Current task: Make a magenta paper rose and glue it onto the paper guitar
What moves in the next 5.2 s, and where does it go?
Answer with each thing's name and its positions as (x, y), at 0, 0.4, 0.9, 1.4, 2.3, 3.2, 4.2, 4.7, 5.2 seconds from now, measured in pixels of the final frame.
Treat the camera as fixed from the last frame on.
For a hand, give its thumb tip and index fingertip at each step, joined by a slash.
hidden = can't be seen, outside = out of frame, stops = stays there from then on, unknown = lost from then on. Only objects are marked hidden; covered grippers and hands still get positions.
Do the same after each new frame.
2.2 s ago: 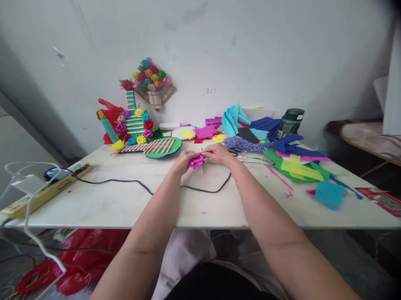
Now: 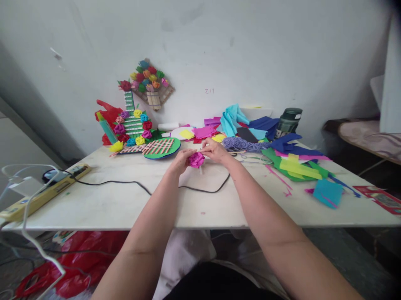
magenta paper rose: (197, 160) (197, 159) (198, 160) (198, 160) (196, 154) (194, 156) (194, 160) (192, 158) (188, 154)
thin wooden stick: (208, 151) (209, 151) (222, 150) (209, 151) (220, 150) (222, 147) (220, 148) (220, 150) (215, 148)
left hand: (197, 152)/(195, 154) (198, 151)/(193, 155) (200, 153)/(196, 155) (201, 154)/(197, 155) (196, 153)/(193, 148) (196, 155)/(196, 151) (198, 161)/(196, 156) (197, 157)/(193, 153) (189, 155)/(186, 148)
right hand: (201, 153)/(199, 155) (201, 152)/(199, 154) (202, 153)/(201, 155) (204, 154)/(200, 154) (203, 150)/(200, 149) (203, 150)/(200, 153) (199, 155)/(195, 154) (201, 155)/(197, 155) (215, 149)/(211, 149)

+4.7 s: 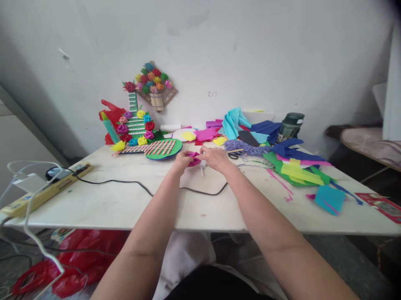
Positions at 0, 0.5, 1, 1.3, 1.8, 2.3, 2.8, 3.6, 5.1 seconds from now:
thin wooden stick: (222, 152) (217, 150) (220, 150) (219, 149) (222, 151) (222, 150) (212, 151) (209, 152) (208, 152)
left hand: (199, 159)/(194, 155) (191, 156)/(188, 150) (191, 156)/(189, 149) (194, 157)/(192, 150) (195, 157)/(192, 151) (193, 156)/(191, 150) (192, 156)/(190, 150) (193, 155)/(188, 151) (194, 158)/(192, 152)
right hand: (202, 157)/(199, 156) (217, 152)/(213, 151) (224, 158)/(220, 158) (217, 149)/(215, 150) (226, 154)/(222, 152) (228, 160)/(227, 158) (212, 153)/(215, 159) (213, 154)/(215, 160) (209, 155)/(203, 147)

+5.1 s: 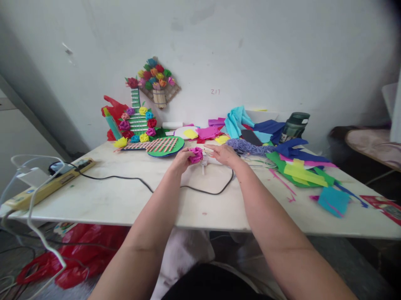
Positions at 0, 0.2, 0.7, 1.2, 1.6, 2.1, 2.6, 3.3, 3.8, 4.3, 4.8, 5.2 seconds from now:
right hand: (211, 153)/(205, 145) (211, 154)/(206, 146) (210, 154)/(204, 146) (208, 154)/(200, 148) (208, 154)/(201, 150) (206, 156)/(200, 152) (206, 155)/(200, 151) (205, 152)/(204, 152) (203, 152)/(203, 150) (204, 152)/(203, 150) (204, 152)/(203, 153) (203, 152)/(205, 154)

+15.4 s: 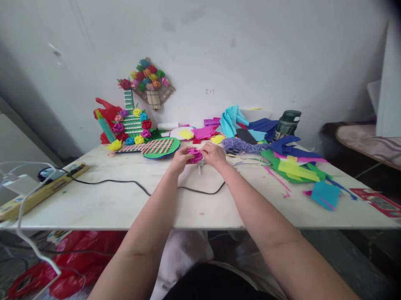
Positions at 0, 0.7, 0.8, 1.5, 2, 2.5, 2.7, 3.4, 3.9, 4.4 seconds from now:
magenta paper rose: (195, 157) (194, 156) (194, 156) (189, 153) (190, 153) (190, 155) (191, 154) (188, 152) (169, 147) (167, 148)
left hand: (197, 156)/(195, 149) (197, 155)/(195, 150) (197, 156)/(194, 150) (190, 152)/(187, 147) (191, 154)/(189, 147) (191, 154)/(189, 148) (191, 154)/(189, 149) (189, 152)/(185, 147) (170, 146)/(165, 142) (166, 147)/(162, 144)
right hand: (201, 150)/(200, 153) (201, 151)/(200, 152) (201, 151)/(200, 153) (209, 147)/(209, 148) (224, 154)/(223, 155) (225, 158)/(222, 152) (226, 154)/(224, 150) (206, 153)/(202, 151) (208, 156)/(206, 152) (210, 164)/(208, 157)

